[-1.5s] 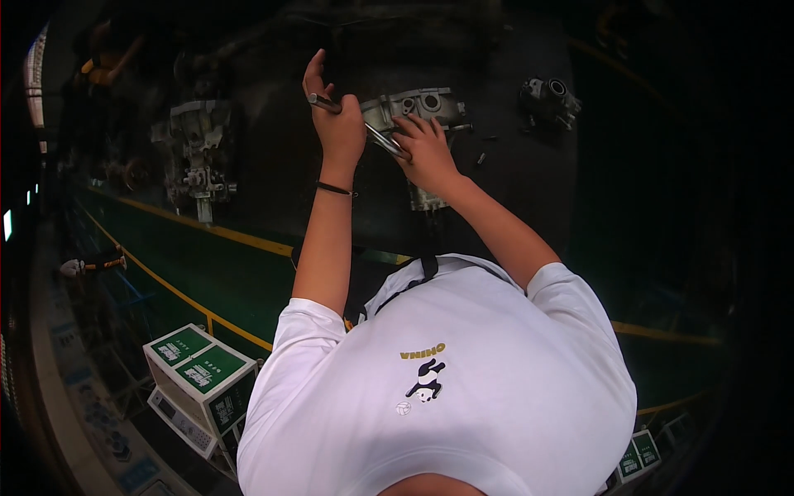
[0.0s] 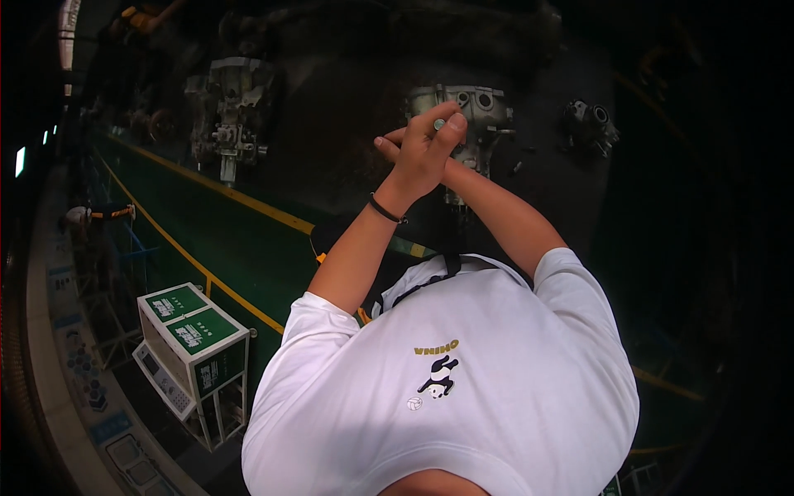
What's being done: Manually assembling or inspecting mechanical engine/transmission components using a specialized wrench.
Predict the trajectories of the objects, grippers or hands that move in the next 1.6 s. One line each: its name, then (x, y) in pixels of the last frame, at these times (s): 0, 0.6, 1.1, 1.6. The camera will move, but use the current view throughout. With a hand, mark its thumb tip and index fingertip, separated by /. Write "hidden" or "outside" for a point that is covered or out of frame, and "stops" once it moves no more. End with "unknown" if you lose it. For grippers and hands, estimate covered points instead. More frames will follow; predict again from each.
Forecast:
chrome socket wrench: (438, 129) (427, 132) (414, 129) (444, 143)
left hand: (460, 115)/(460, 138) (459, 108)/(452, 135) (452, 98)/(435, 137) (504, 118)/(472, 151)
right hand: (379, 148)/(393, 150) (370, 152)/(380, 148) (386, 166)/(391, 160) (404, 144)/(412, 129)

